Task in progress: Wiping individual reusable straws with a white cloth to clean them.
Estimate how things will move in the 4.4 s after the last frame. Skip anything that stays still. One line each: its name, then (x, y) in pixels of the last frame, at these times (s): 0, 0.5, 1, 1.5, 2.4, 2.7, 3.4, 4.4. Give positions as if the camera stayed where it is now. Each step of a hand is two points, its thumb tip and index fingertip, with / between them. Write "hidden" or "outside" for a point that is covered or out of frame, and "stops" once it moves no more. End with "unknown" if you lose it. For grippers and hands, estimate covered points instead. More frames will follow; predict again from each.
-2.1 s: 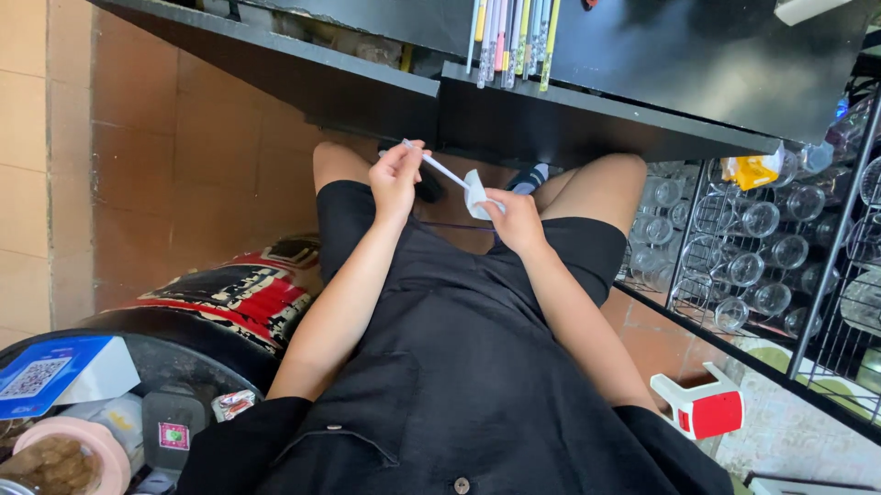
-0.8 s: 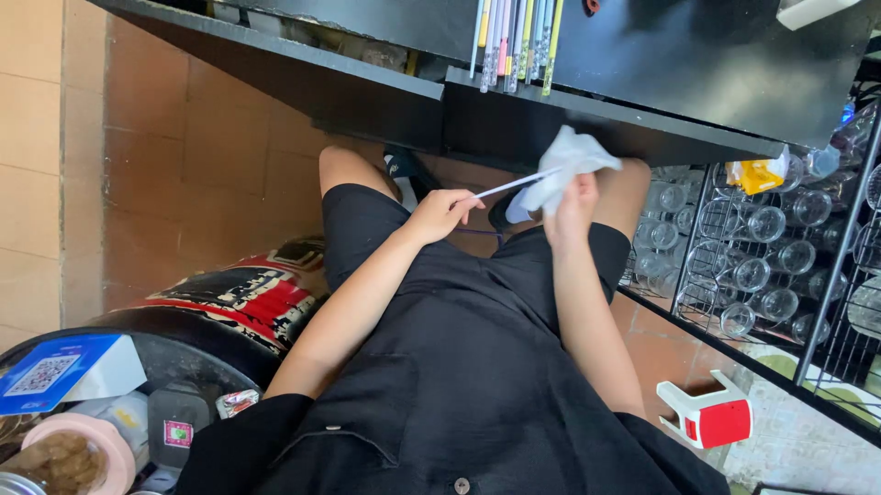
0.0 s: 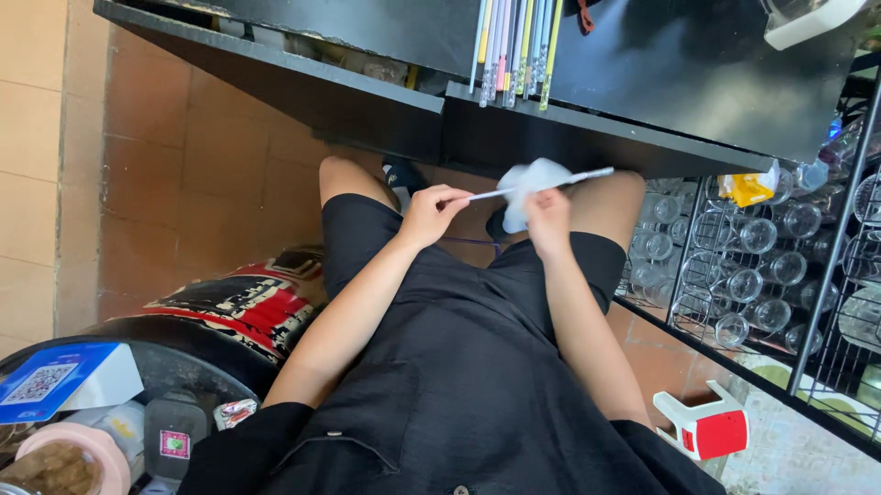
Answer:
white cloth: (530, 187) (580, 188) (534, 191) (574, 190) (539, 196) (585, 190) (551, 192) (583, 188)
left hand: (466, 201)/(472, 195) (470, 214)/(470, 206) (473, 216)/(475, 208) (474, 213)/(474, 211) (473, 216)/(477, 214) (474, 220)/(478, 215) stops
right hand: (535, 188)/(534, 180) (589, 179)/(579, 172) (533, 192)/(528, 188) (575, 191)/(576, 179) (548, 192)/(541, 185) (588, 189)/(584, 182) (550, 190)/(543, 184) (581, 184)/(578, 177)

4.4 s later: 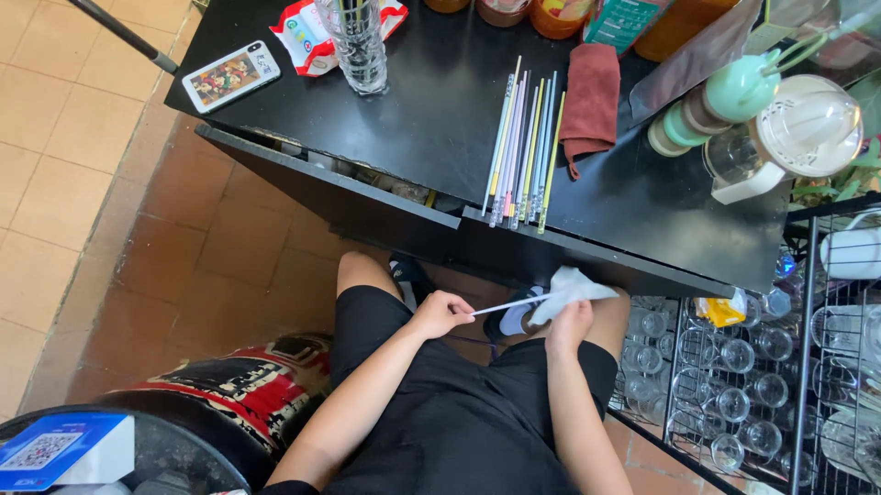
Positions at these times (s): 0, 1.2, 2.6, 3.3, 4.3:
white cloth: (569, 292) (563, 288) (560, 290) (564, 288) (506, 303)
left hand: (471, 319)/(472, 313) (474, 314)/(479, 311) (467, 300)/(470, 296) (463, 290)/(466, 290) (472, 306)/(470, 303)
right hand: (567, 288)/(564, 281) (559, 287)/(556, 278) (561, 286)/(561, 278) (561, 282)/(559, 273) (505, 301)/(499, 300)

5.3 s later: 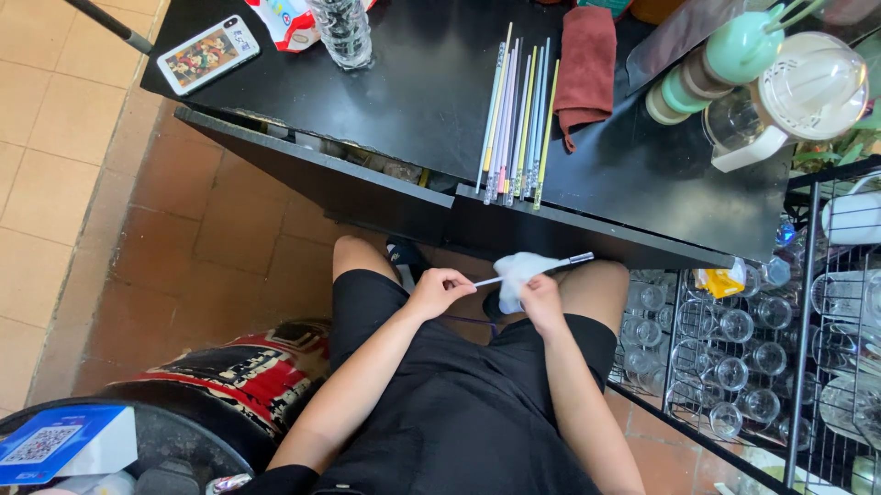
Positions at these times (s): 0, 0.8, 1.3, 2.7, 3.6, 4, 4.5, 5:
white cloth: (520, 275) (585, 267) (518, 272) (571, 266) (501, 285) (575, 269) (507, 279) (566, 266)
right hand: (516, 277)/(512, 270) (581, 262)/(585, 253) (520, 269)/(511, 267) (571, 260)/(565, 254) (497, 289)/(489, 284) (576, 260)/(570, 251) (508, 277)/(502, 272) (560, 263)/(562, 253)

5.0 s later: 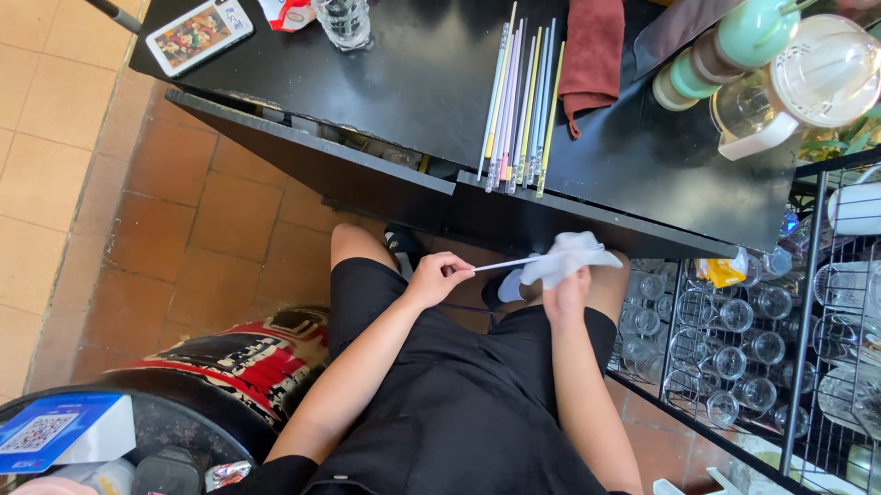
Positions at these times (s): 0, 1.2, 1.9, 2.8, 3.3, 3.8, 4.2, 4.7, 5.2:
lavender straw: (534, 260) (534, 257) (549, 251) (542, 239) (535, 259) (544, 252) (532, 257) (534, 251) (465, 247)
white cloth: (569, 257) (579, 255) (505, 267) (498, 263) (573, 257) (501, 269) (575, 254) (526, 257) (485, 276)
left hand: (471, 274)/(471, 269) (470, 271)/(471, 266) (483, 273)/(482, 270) (481, 273)/(481, 270) (469, 265)/(470, 263) (478, 273)/(478, 270) (469, 269)/(469, 267) (477, 281)/(481, 280) (457, 249)/(462, 232)
right hand: (563, 254)/(564, 244) (573, 249)/(569, 243) (501, 273)/(500, 272) (499, 265)/(498, 266) (579, 249)/(573, 242) (499, 265)/(497, 262) (567, 248)/(564, 244) (529, 256)/(525, 253) (484, 279)/(481, 280)

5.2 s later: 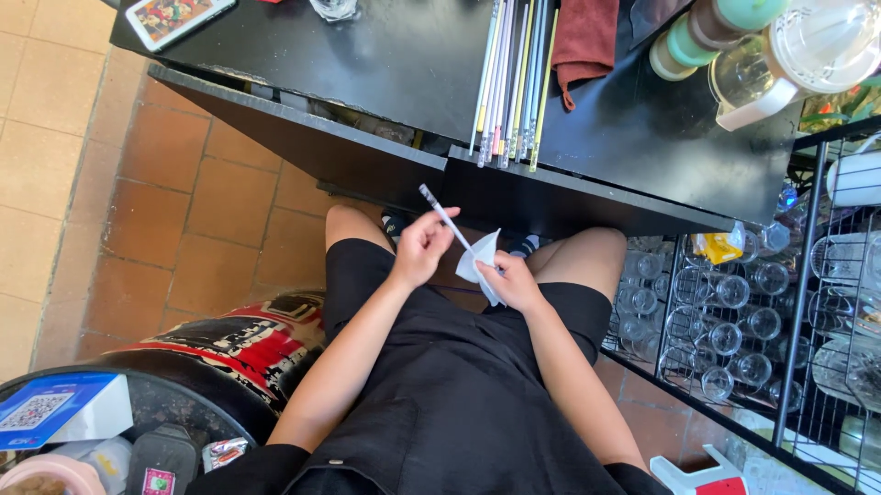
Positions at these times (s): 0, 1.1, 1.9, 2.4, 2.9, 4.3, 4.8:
lavender straw: (456, 231) (474, 87) stops
yellow straw: hidden hidden hidden (453, 204) (445, 231) (430, 228) (443, 229)
white cloth: (480, 261) (540, 256) (527, 248) (496, 225) (464, 257) (476, 255) (472, 248)
left hand: (450, 234)/(456, 217) (463, 113)/(456, 64) unknown
right hand: (479, 264)/(477, 266) (535, 233)/(517, 215) (523, 234)/(513, 220) (498, 239)/(497, 235) (470, 262)/(463, 261) (477, 259)/(476, 263) (476, 256)/(471, 250)

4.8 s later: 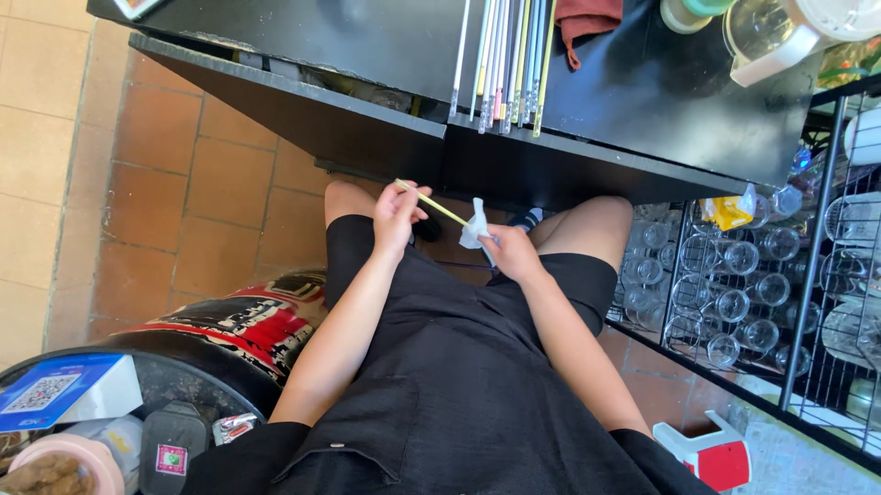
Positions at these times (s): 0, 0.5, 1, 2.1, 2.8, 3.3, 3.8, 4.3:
yellow straw: (445, 210) (434, 208) (483, 212) (521, 201) stops
white cloth: (475, 228) (473, 235) (483, 223) (546, 199) (585, 200) (522, 213) (569, 195) (518, 210)
left hand: (411, 189)/(413, 183) (397, 182)/(400, 175) (464, 213)/(467, 201) (454, 219)/(456, 217) (456, 220)/(456, 218) (456, 219)/(457, 217) (456, 219)/(456, 217) (455, 215)/(457, 225)
right hand: (479, 236)/(474, 231) (475, 239)/(474, 240) (480, 232)/(478, 221) (544, 200)/(548, 189) (598, 194)/(587, 185) (519, 204)/(516, 200) (572, 192)/(564, 185) (516, 204)/(507, 205)

